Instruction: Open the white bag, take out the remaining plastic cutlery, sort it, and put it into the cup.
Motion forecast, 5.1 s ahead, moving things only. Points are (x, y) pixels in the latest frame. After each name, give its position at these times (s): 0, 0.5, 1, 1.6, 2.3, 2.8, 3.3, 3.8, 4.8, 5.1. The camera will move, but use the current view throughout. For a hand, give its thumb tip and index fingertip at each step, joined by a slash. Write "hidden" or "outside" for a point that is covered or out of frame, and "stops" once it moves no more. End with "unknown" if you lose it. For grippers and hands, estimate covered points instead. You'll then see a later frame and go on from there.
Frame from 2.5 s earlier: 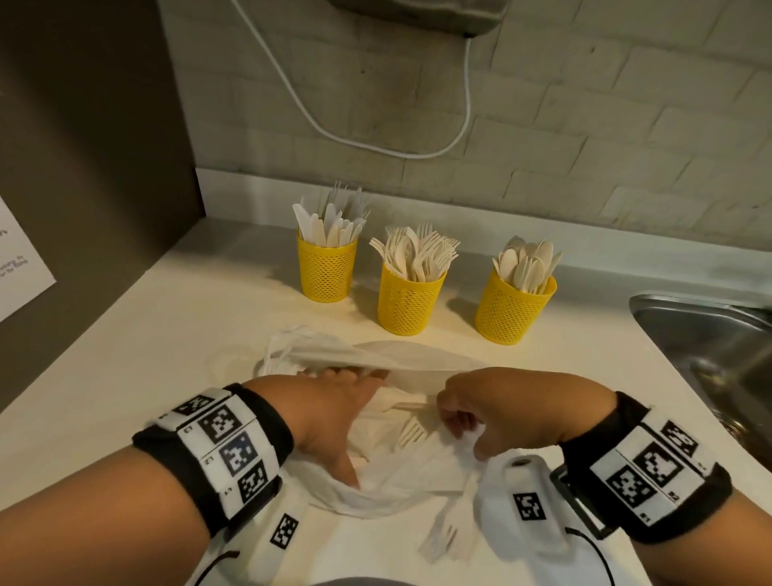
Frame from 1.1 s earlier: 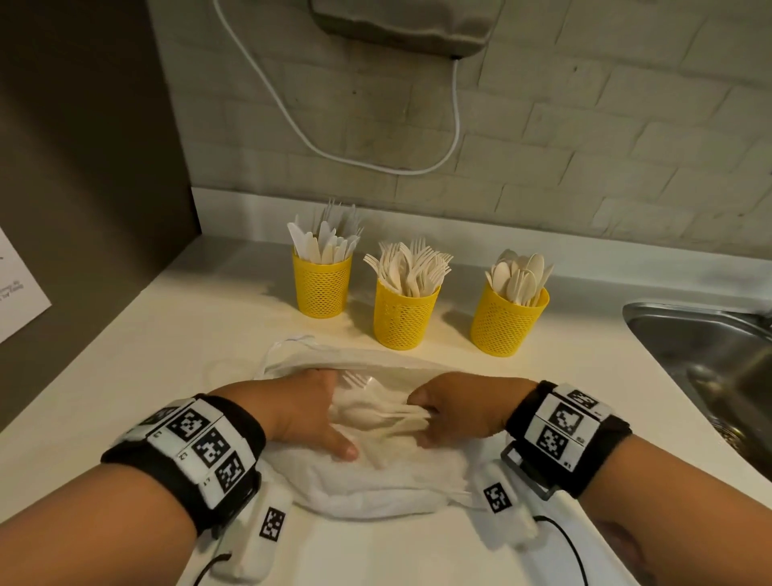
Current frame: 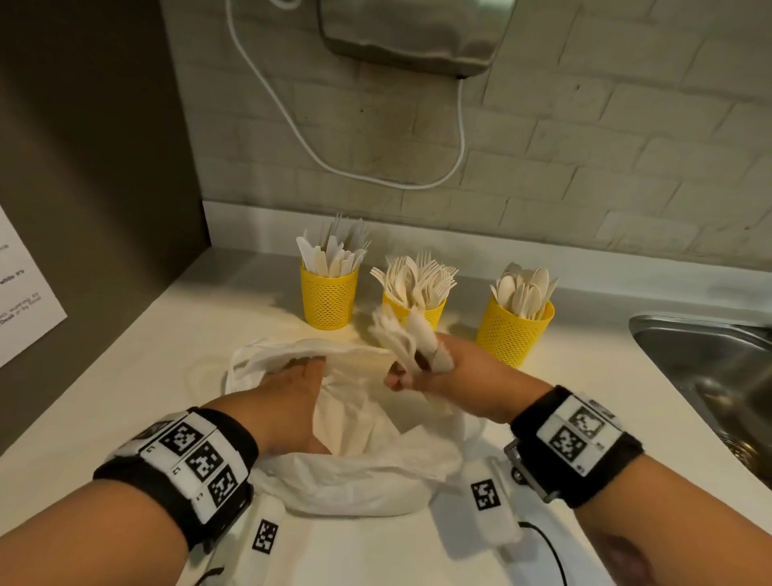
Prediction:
white plastic bag: (359, 435) (359, 427) (363, 409) stops
bunch of mixed plastic cutlery: (410, 344) (438, 297) (420, 280) (399, 305) (368, 275) (364, 258) (361, 282) (357, 265) (264, 261) (311, 256)
white plastic fork: hidden (462, 301) (460, 278) (439, 276) (405, 257) (396, 225) (383, 235) (392, 231) (289, 230) (353, 223)
white plastic spoon: hidden (455, 273) (439, 258) (411, 272) (376, 256) (372, 232) (362, 246) (363, 229) (260, 236) (320, 228)
left hand: (338, 459)/(324, 354) (408, 453)/(406, 396) (370, 266)/(435, 302) (413, 347)/(432, 326) (362, 305)/(380, 320) (379, 286)/(408, 283) (350, 277)/(392, 290) (371, 275)/(380, 291) (278, 279)/(296, 286) (318, 274)/(339, 286)
right hand: (393, 381)/(392, 369) (403, 304)/(416, 300) (388, 286)/(378, 288) (379, 302)/(358, 314) (360, 297)/(398, 302) (350, 271)/(368, 287) (357, 283)/(365, 293) (368, 264)/(380, 283) (348, 255)/(346, 258) (342, 221)/(341, 239)

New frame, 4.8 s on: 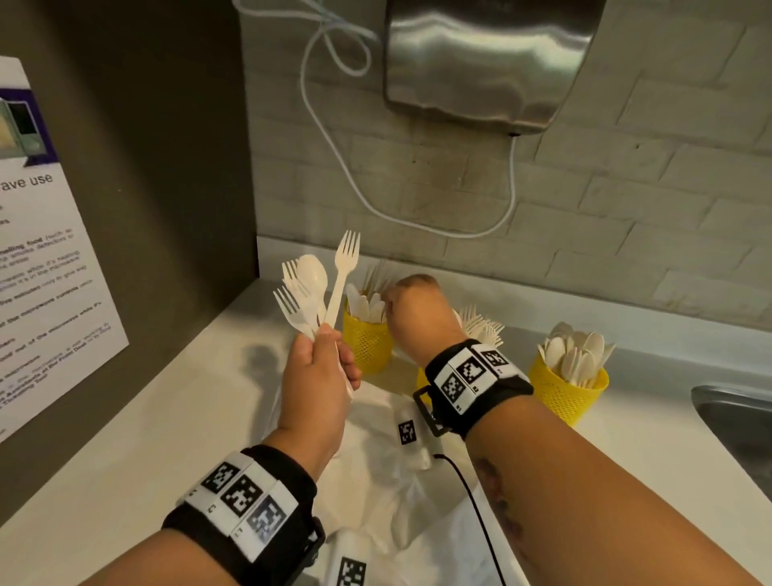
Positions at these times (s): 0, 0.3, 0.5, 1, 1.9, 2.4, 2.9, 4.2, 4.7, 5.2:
bunch of mixed plastic cutlery: (314, 308) (360, 307) (381, 314) (410, 326) (407, 322) (479, 317) hidden hidden hidden hidden
white plastic fork: (340, 280) (403, 278) (461, 294) (483, 322) (492, 313) (497, 308) hidden hidden hidden hidden
white plastic spoon: (312, 285) (371, 281) (395, 293) (441, 319) (596, 362) hidden hidden hidden hidden hidden
left hand: (325, 327)/(342, 335) (365, 327)/(384, 340) (386, 341)/(400, 347) (414, 352)/(427, 379) (411, 346)/(414, 381) (457, 375)/(459, 360) unknown
right hand: (392, 303)/(390, 305) (393, 276)/(390, 292) (461, 277)/(463, 292) (443, 319)/(437, 317) (610, 386)/(602, 392) (444, 310)/(433, 323) unknown

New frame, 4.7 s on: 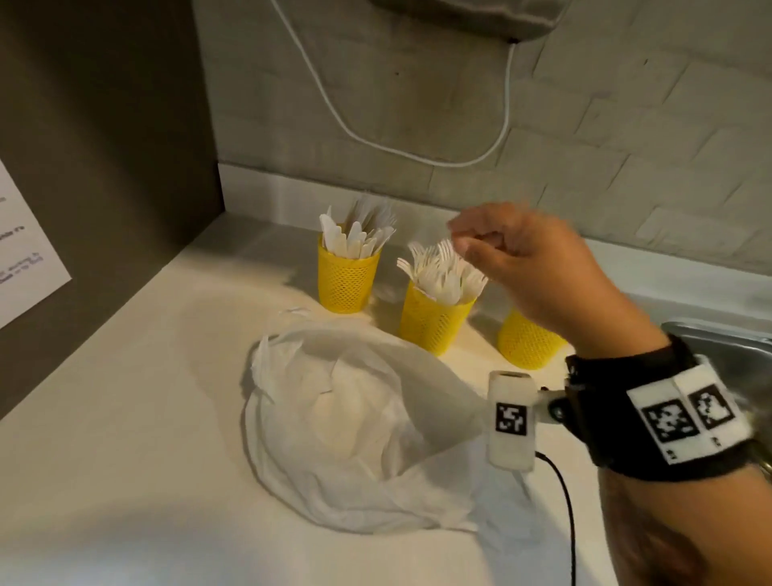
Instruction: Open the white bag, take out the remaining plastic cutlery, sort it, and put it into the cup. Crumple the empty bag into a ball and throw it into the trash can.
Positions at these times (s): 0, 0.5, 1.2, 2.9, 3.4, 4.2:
white plastic bag: (368, 429) (368, 429) (400, 457) (376, 404) (376, 404) hidden

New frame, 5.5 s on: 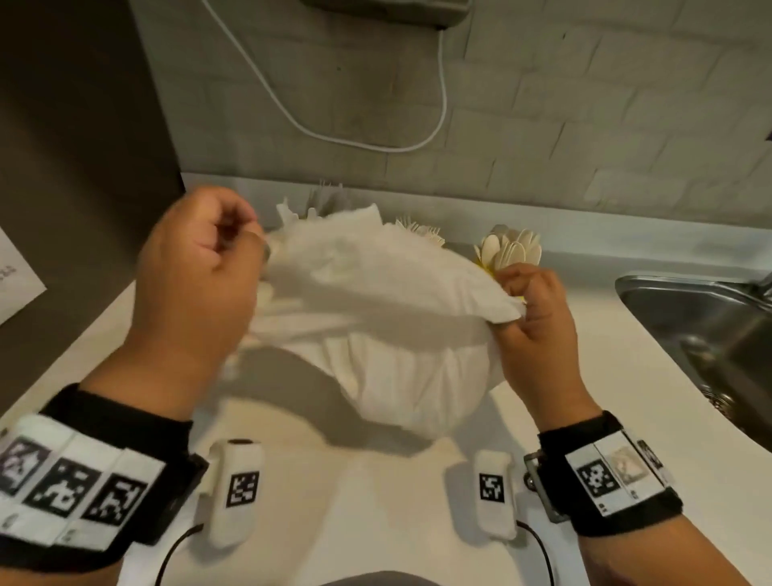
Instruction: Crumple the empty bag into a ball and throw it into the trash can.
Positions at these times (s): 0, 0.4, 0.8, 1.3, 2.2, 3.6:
white plastic bag: (380, 320) (383, 384) (384, 410) (400, 384) (349, 349) (371, 310)
left hand: (253, 224)/(249, 211) (332, 468)/(375, 369) (356, 342)/(336, 338) (387, 410)/(406, 370) (319, 338)/(337, 328) (385, 314)/(404, 302)
right hand: (492, 303)/(497, 302) (417, 425)/(428, 394) (448, 388)/(456, 396) (415, 360)/(429, 312) (426, 355)/(413, 344) (429, 337)/(421, 335)

